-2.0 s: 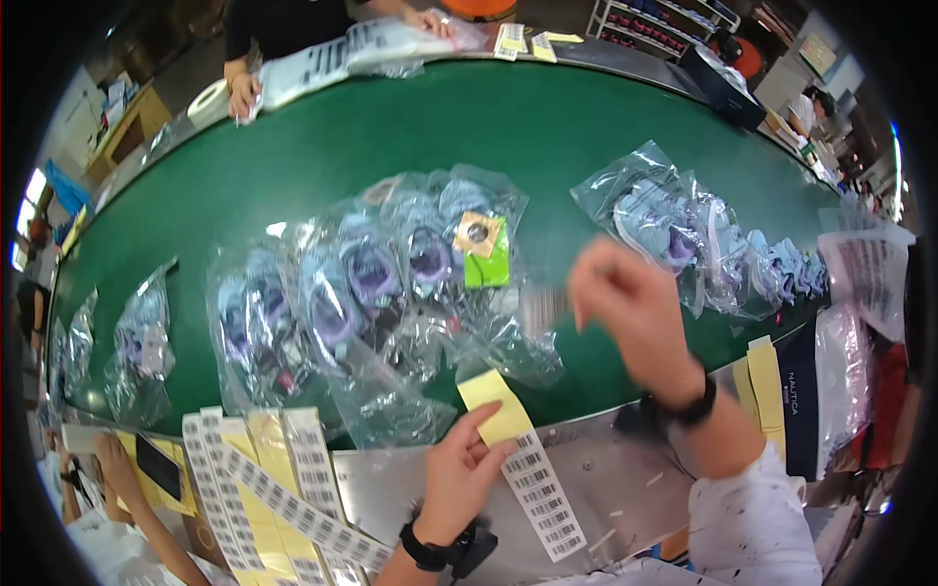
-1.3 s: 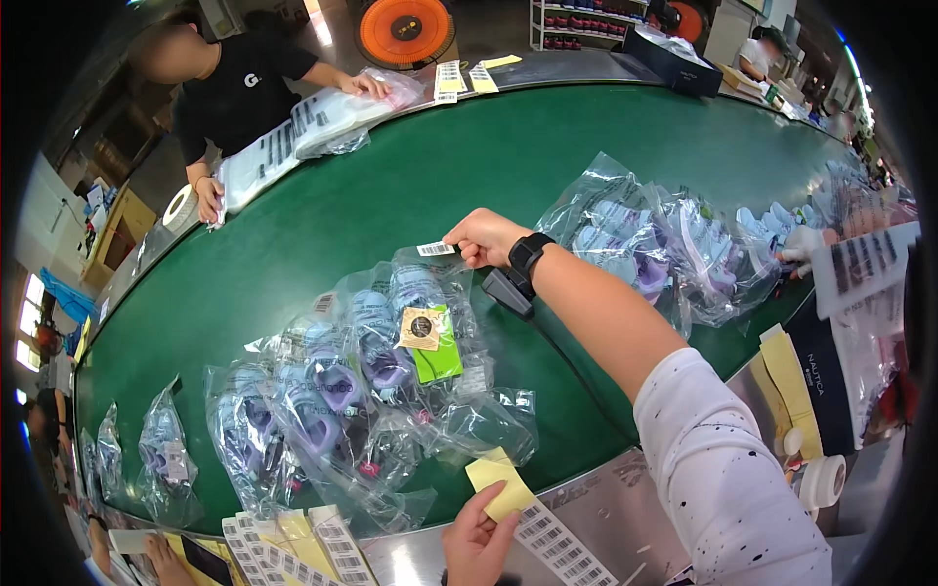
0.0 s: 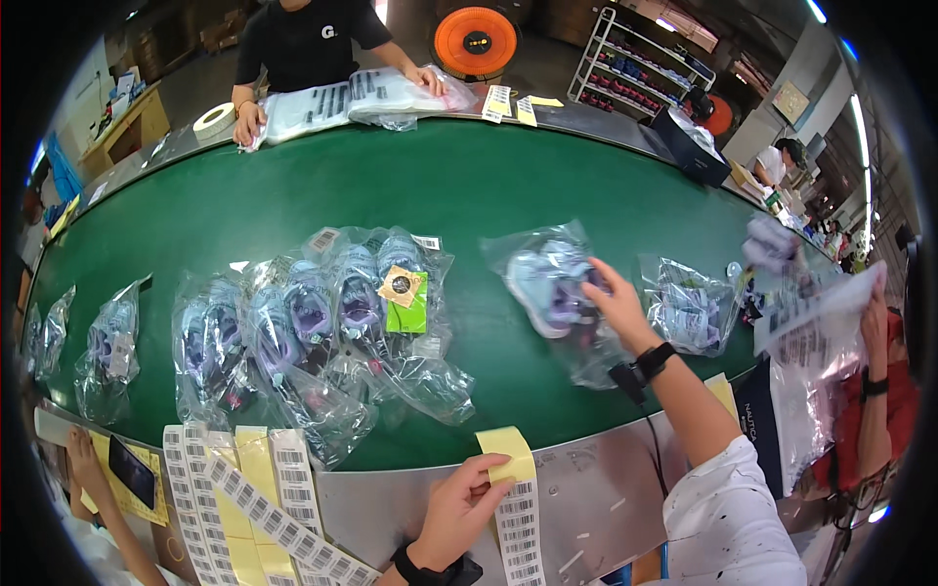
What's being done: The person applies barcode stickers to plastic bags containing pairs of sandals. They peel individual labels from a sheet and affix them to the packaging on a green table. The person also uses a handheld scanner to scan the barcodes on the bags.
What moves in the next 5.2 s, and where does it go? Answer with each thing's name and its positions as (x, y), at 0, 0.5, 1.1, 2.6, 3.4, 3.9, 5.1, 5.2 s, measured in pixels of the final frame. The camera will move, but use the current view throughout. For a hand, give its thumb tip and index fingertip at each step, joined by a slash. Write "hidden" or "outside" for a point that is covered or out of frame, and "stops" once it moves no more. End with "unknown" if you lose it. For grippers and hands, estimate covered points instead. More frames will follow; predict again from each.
barcode label strip with yellow backing: (514, 501) (509, 498) (522, 495) (547, 469) (566, 462) (577, 444) (567, 456) (575, 455)
clear bag of blue sandals: (557, 296) (418, 303) stops
clear bag of blue sandals: (686, 308) (686, 308) (686, 308) (686, 308) (686, 308) (677, 308) (517, 324) (517, 324)
white barcode sticker: hidden hidden (529, 462) (532, 235) (484, 238) stops
left hand: (509, 484)/(504, 459) (493, 464)/(489, 444) (510, 458)/(508, 448) (545, 462)/(526, 426) (561, 457)/(550, 429) (581, 456)/(579, 443) (565, 439)/(553, 414) (565, 441)/(551, 412)
right hand: (584, 287)/(589, 262) (562, 279)/(562, 277) (539, 455)/(535, 446) (521, 233)/(520, 234) (660, 268)/(653, 254) (669, 323)/(669, 287) (583, 420)/(584, 414) (585, 424)/(585, 419)

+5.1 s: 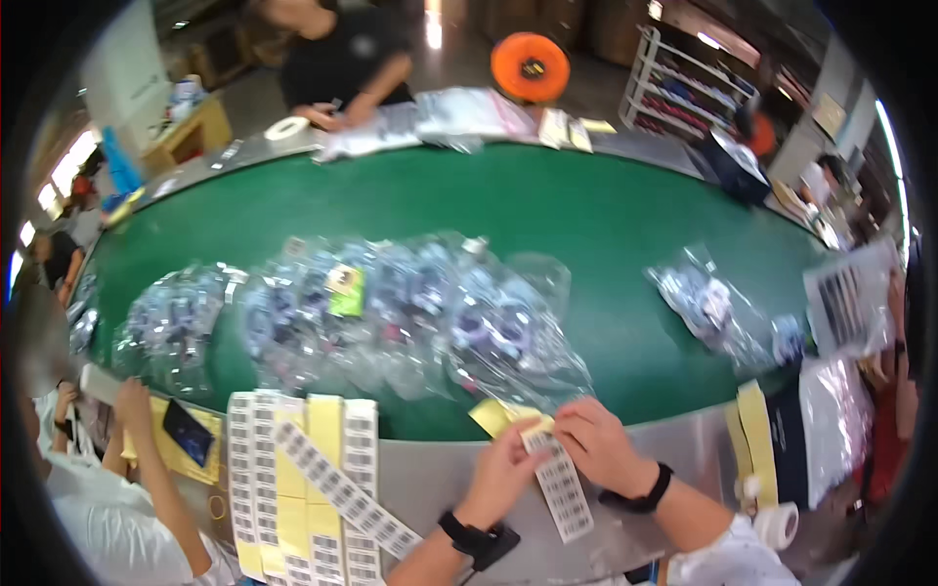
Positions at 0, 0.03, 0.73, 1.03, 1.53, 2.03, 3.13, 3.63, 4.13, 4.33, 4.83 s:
barcode label strip with yellow backing: (550, 466) (557, 466) (563, 468) (570, 467) (581, 467) (590, 458) (585, 456) (594, 452) (604, 454) (602, 445) (598, 447)
white barcode sticker: (539, 438) (546, 440) (589, 242) (573, 230) (574, 239) (522, 241) stops
white barcode sticker: hidden hidden hidden hidden hidden hidden (603, 429) (608, 426) (620, 432) (617, 436) (670, 307)
left hand: (553, 449)/(546, 421) (551, 450)/(543, 418) (560, 456)/(556, 429) (564, 464)/(560, 438) (575, 463)/(570, 436) (586, 455)/(570, 411) (572, 434)/(575, 421) (592, 449)/(583, 419) (605, 452)/(598, 427) (602, 453)/(600, 427) (599, 448)/(585, 416)
right hand: (569, 429)/(570, 422) (569, 433)/(570, 427) (573, 254)/(569, 260) (553, 244)/(549, 252) (548, 252)/(547, 253) (669, 253)/(667, 241) (608, 429)/(606, 422) (620, 427)/(625, 424) (627, 435)/(629, 428) (632, 435)/(630, 432) (669, 320)/(669, 312)

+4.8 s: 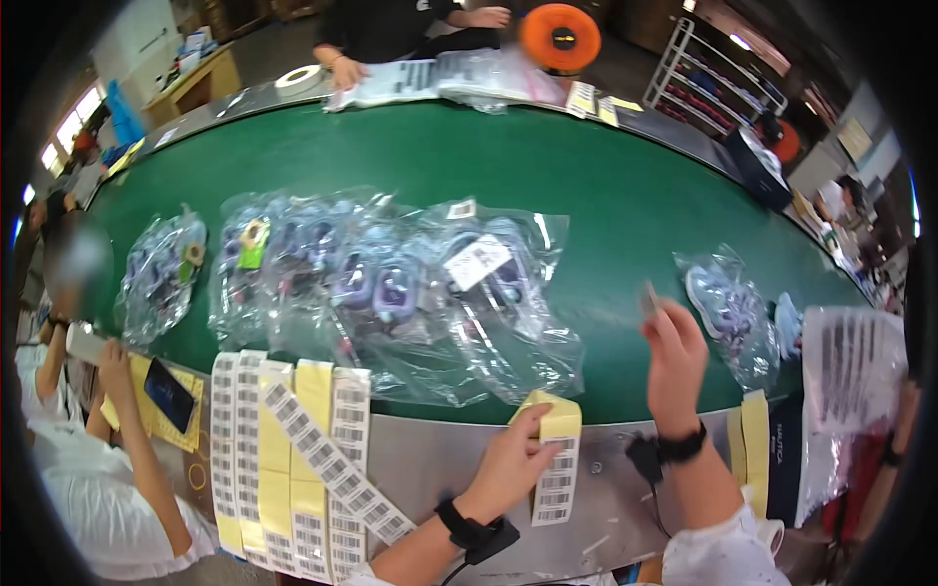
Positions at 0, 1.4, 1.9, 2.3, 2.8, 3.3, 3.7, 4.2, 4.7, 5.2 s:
barcode label strip with yellow backing: (557, 442) (567, 450) (571, 438) (552, 429) (545, 420) (546, 430) (538, 437) (535, 442) (548, 435) (544, 440)
clear bag of blue sandals with green tag: (727, 311) (727, 311) (705, 295) (639, 297) (476, 302) (476, 302) (476, 302) (476, 302) (476, 302) (474, 288)
white barcode sticker: (649, 300) (573, 234) (422, 208) stops
white barcode sticker: hidden hidden hidden hidden hidden hidden (545, 456) (543, 455) (587, 256) (590, 204)
left hand: (557, 444)/(547, 407) (564, 454)/(554, 417) (566, 450)/(562, 410) (562, 452)/(557, 410) (560, 433)/(563, 411) (567, 442)/(568, 432) (552, 441)/(552, 428) (543, 447)/(543, 430) (546, 450)/(540, 414) (543, 455)/(535, 418)
right hand: (651, 315)/(652, 306) (530, 242)/(550, 236) (724, 273)/(725, 273) unknown

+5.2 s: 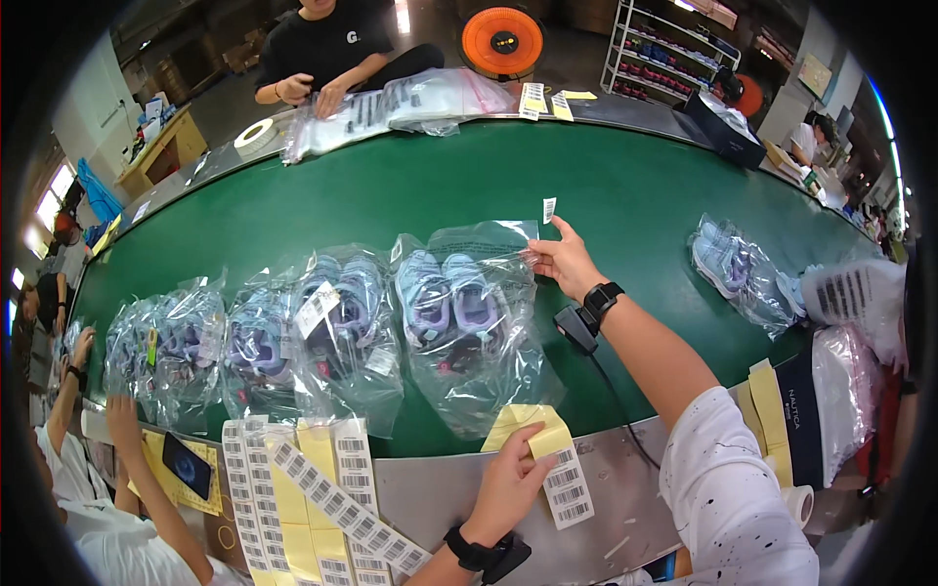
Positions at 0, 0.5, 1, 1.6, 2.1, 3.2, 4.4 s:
clear bag of blue sandals with green tag: (457, 315) (441, 325) (431, 326) (417, 328) (404, 322) (377, 326) (377, 326)
clear bag of blue sandals with green tag: (737, 271) (737, 271) (737, 271) (737, 271) (737, 271) (695, 264) (529, 308)
white barcode sticker: (550, 209) (495, 215) (480, 220) (484, 187) (420, 211) (434, 220) (434, 220)
right hand: (532, 241)/(549, 219) (499, 214)/(504, 213) (486, 218)/(490, 217) (506, 196)/(519, 193) (462, 199)/(464, 206) (701, 230)/(706, 221) (572, 447)/(573, 439)

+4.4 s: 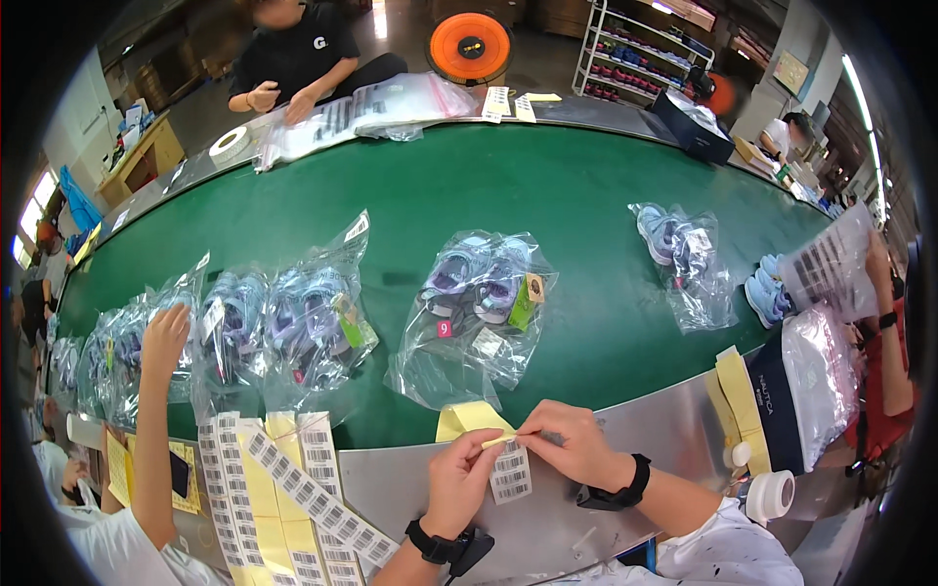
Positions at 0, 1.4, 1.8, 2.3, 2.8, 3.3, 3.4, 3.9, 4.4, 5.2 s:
barcode label strip with yellow backing: (495, 437) (507, 420) (513, 420) (511, 421) (509, 421) (504, 413) (481, 420) (471, 413) (449, 427) (477, 418)
clear bag of blue sandals with green tag: (476, 303) (444, 295) (302, 307) stops
clear bag of blue sandals with white tag: (683, 259) (683, 259) (683, 259) (683, 259) (683, 259) (683, 259) (683, 259) (526, 269) (433, 304) (433, 304)
white barcode sticker: (507, 444) (505, 188) (486, 192) (413, 234) (411, 225) (351, 224) stops
left hand: (498, 450)/(498, 434) (513, 447)/(496, 414) (520, 449)/(504, 415) (519, 452)/(503, 418) (518, 453)/(502, 419) (510, 444)/(494, 410) (508, 447)/(499, 416) (497, 441)/(496, 420) (501, 447)/(504, 437) (493, 462)/(477, 426)
right hand: (525, 440)/(525, 432) (474, 232)/(492, 205) (508, 211)/(516, 202) (457, 237)/(462, 235) (457, 221)/(461, 220) (596, 202)/(594, 191) (641, 212)/(642, 201) (578, 272)/(573, 246) (530, 435)/(526, 432) (551, 292)/(552, 281)

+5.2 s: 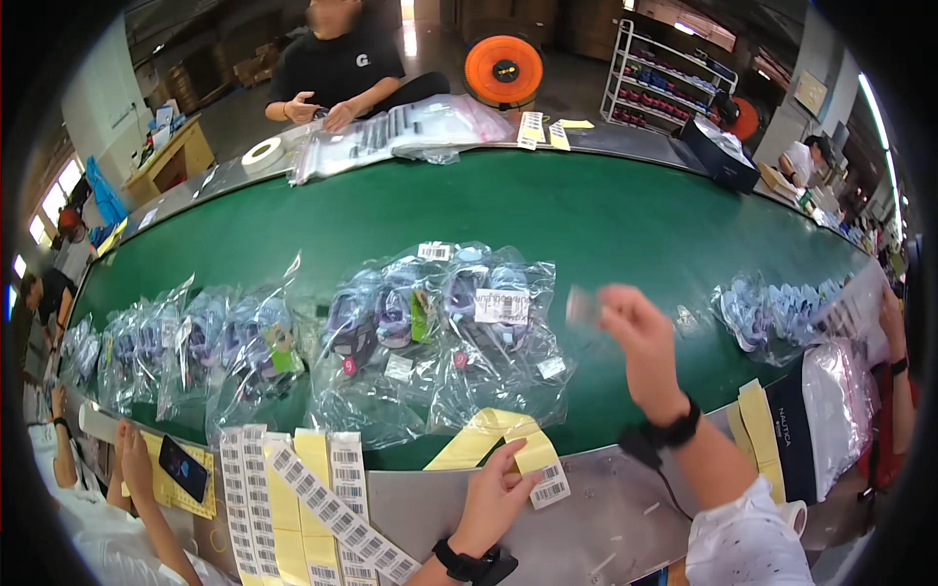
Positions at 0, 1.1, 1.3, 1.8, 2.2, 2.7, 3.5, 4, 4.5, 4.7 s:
barcode label strip with yellow backing: (523, 437) (527, 428) (530, 426) (530, 425) (531, 425) (532, 423) (533, 422) (541, 422) (537, 421) (529, 424)
clear bag of blue sandals with white tag: (495, 330) (495, 330) (483, 322) (463, 326) (471, 325) stops
clear bag of blue sandals: (750, 316) (750, 316) (750, 316) (750, 316) (750, 316) (750, 316) (750, 316) (715, 321) (549, 327) (509, 328)
white barcode sticker: (582, 308) (605, 189) (599, 208) (588, 244) (567, 228) (542, 258) (531, 265) (506, 282) stops
left hand: (538, 479)/(522, 445) (545, 473)/(530, 442) (547, 472)/(533, 441) (549, 470)/(532, 437) (551, 472)/(537, 440) (550, 469)/(536, 437) (551, 469)/(535, 435) (561, 466)/(556, 440) (556, 463)/(549, 438) (549, 464)/(544, 440)
right hand: (603, 320)/(603, 310) (562, 247)/(586, 217) (508, 324)/(526, 266) (524, 270)/(543, 255) (531, 268)/(551, 235) (528, 260)/(533, 260) (502, 275)/(520, 264) (723, 296)/(726, 289) (570, 309)/(566, 297) (559, 343)/(561, 327)

